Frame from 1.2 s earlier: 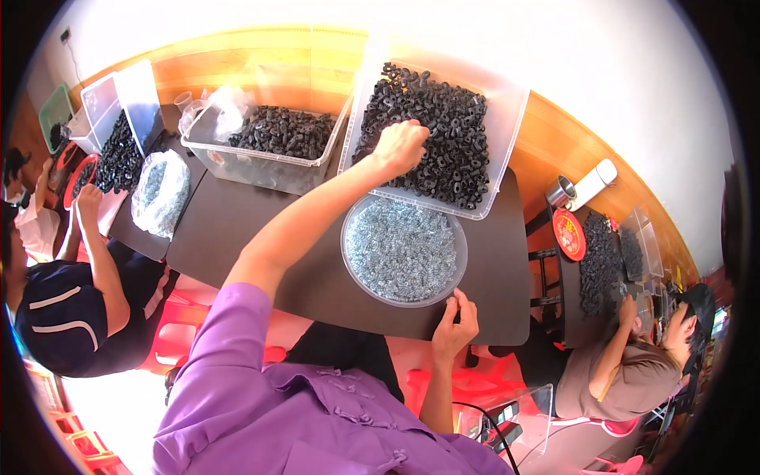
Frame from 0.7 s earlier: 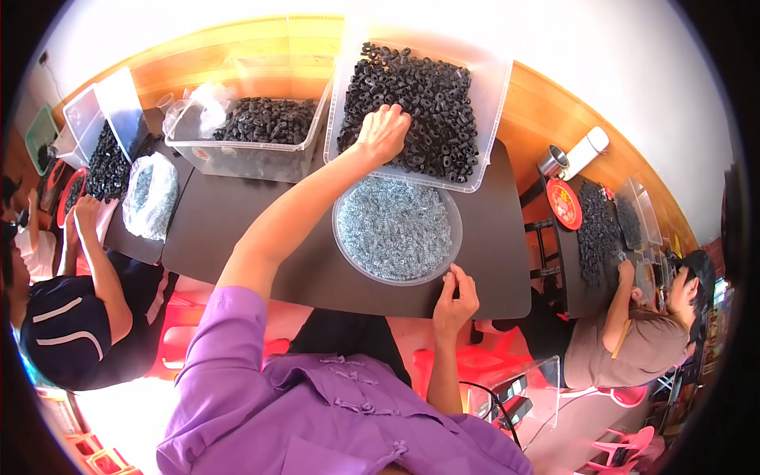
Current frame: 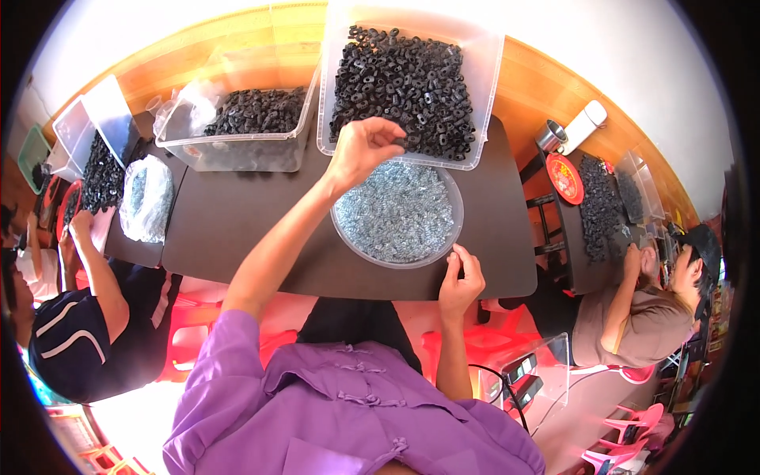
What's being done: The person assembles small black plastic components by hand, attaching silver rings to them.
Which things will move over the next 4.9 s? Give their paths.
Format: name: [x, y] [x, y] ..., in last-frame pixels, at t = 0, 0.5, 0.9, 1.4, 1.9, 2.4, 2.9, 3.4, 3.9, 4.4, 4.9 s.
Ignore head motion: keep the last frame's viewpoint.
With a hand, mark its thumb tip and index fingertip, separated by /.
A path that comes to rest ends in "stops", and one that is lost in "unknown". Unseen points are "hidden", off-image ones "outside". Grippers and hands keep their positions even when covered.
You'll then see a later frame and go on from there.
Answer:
small black plastic component: hidden [370, 210] [365, 208] [366, 208] [383, 201] [392, 204] stops
left hand: [399, 152]/[400, 137] [373, 217]/[375, 205] [368, 213]/[367, 203] [370, 213]/[368, 203] [383, 205]/[386, 193] [391, 209]/[394, 198] [392, 213]/[395, 203] stops
right hand: [457, 255]/[457, 246] [454, 217]/[455, 210] [438, 163]/[438, 161] [403, 209]/[404, 198] [409, 203]/[403, 191] [404, 201]/[403, 201] [397, 205]/[401, 204] [432, 140]/[435, 136] [429, 143]/[431, 136] [435, 144]/[431, 141] [437, 133]/[433, 127]

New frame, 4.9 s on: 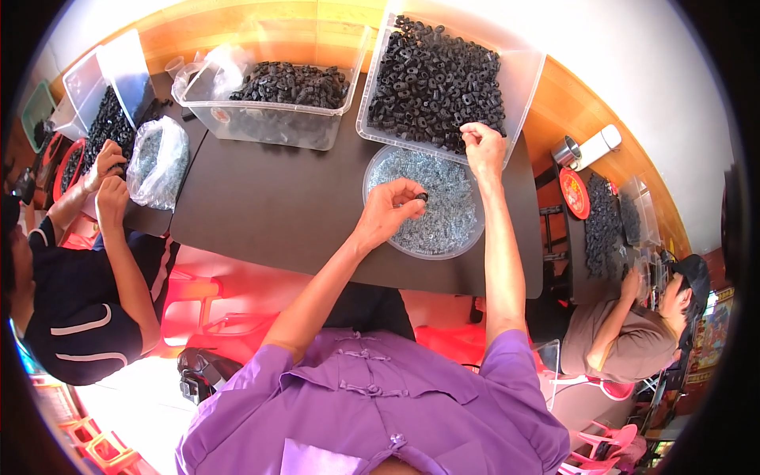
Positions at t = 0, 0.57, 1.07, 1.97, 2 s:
right hand: [466, 133]/[462, 127] [448, 160]/[449, 142] [451, 151]/[454, 144] [433, 199]/[432, 191] [433, 198]/[432, 191]

